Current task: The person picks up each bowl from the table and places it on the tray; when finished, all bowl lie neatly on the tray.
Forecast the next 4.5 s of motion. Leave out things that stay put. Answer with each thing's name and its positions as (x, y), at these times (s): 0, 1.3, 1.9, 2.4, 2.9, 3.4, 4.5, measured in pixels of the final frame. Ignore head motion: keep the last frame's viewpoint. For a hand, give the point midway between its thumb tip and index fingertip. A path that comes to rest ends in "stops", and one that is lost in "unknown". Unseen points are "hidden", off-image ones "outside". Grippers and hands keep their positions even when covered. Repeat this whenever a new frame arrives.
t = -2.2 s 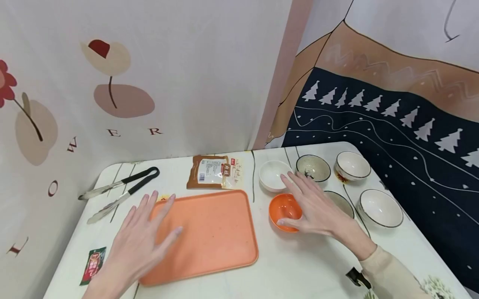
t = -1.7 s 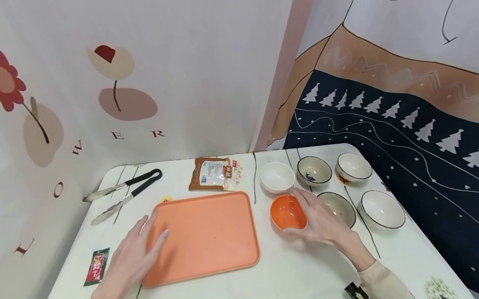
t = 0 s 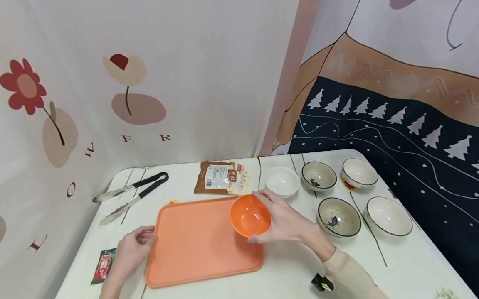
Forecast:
orange plastic bowl: (251, 216) (169, 256) (160, 267) stops
right hand: (243, 215) (163, 256) (151, 267) (153, 262) (194, 209) (230, 180) (275, 181)

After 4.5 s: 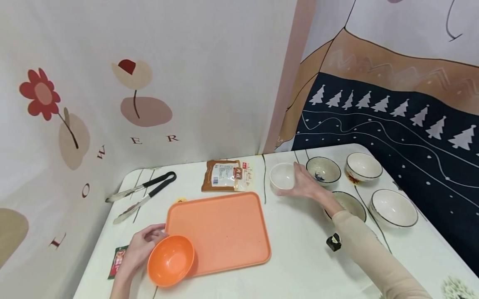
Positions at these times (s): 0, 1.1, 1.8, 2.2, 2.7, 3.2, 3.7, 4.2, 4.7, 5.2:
plain white bowl: (285, 179) (273, 167) (241, 181) (213, 192) (190, 204) (179, 210) (175, 209) stops
right hand: (280, 177) (268, 166) (236, 180) (207, 191) (186, 204) (174, 209) (170, 207) (168, 205) (199, 185) (240, 175)

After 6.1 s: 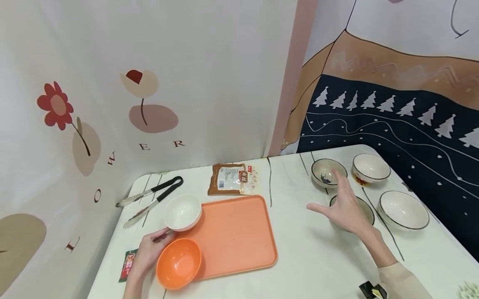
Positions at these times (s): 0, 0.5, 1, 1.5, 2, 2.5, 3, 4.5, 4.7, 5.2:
larger gray-green bowl with blue motif: (352, 213) (352, 213) (350, 213) (351, 212) (344, 206) (309, 203) (260, 228) (220, 254) stops
right hand: (316, 186) (338, 205) (346, 213) (350, 214) (342, 207) (305, 205) (256, 228) (215, 255) (215, 255) (220, 246)

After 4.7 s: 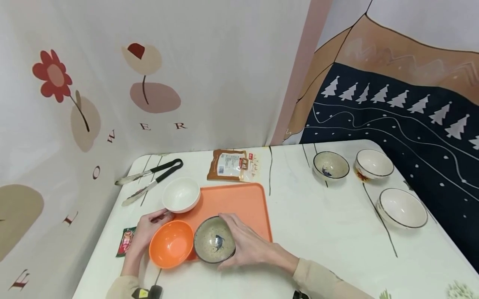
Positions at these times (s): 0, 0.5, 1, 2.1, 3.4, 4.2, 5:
smaller gray-green bowl with blue motif: (331, 166) (331, 166) (331, 166) (330, 164) (283, 165) (230, 187) (218, 192)
right hand: (211, 241) (216, 233) (272, 186) (331, 165) (281, 166) (226, 186) (215, 191)

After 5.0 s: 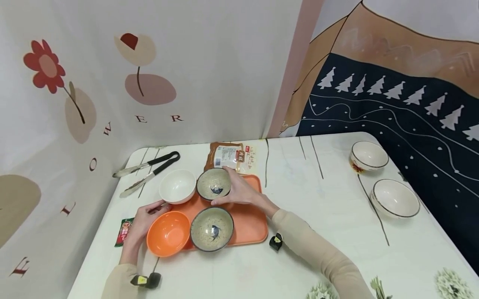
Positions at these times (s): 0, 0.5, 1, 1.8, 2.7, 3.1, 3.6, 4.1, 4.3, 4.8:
white bowl with dark rim: (395, 199) (395, 199) (395, 199) (395, 199) (395, 199) (395, 199) (393, 195) (379, 189) (359, 183) (296, 176)
right hand: (211, 183) (211, 183) (212, 182) (282, 171) (397, 181) (403, 195) (393, 196) (377, 187) (357, 181) (291, 175)

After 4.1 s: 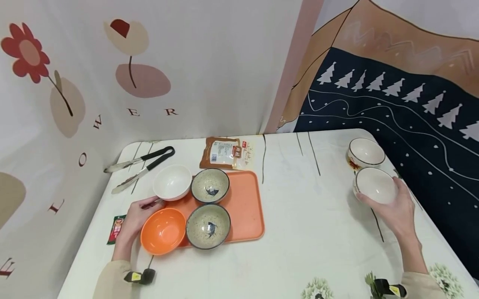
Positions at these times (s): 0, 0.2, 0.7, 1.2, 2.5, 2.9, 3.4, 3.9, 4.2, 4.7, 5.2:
white bowl with dark rim: (376, 187) (357, 181) (294, 173) (257, 174) (246, 175) stops
cream bowl with dark rim: (366, 153) (366, 153) (366, 153) (366, 153) (366, 153) (366, 153) (366, 153) (366, 153) (367, 152) (367, 151) (351, 144)
right hand: (374, 185) (355, 179) (289, 172) (252, 173) (249, 162) (281, 141) (332, 125) (361, 144) (364, 151) (363, 148) (346, 142)

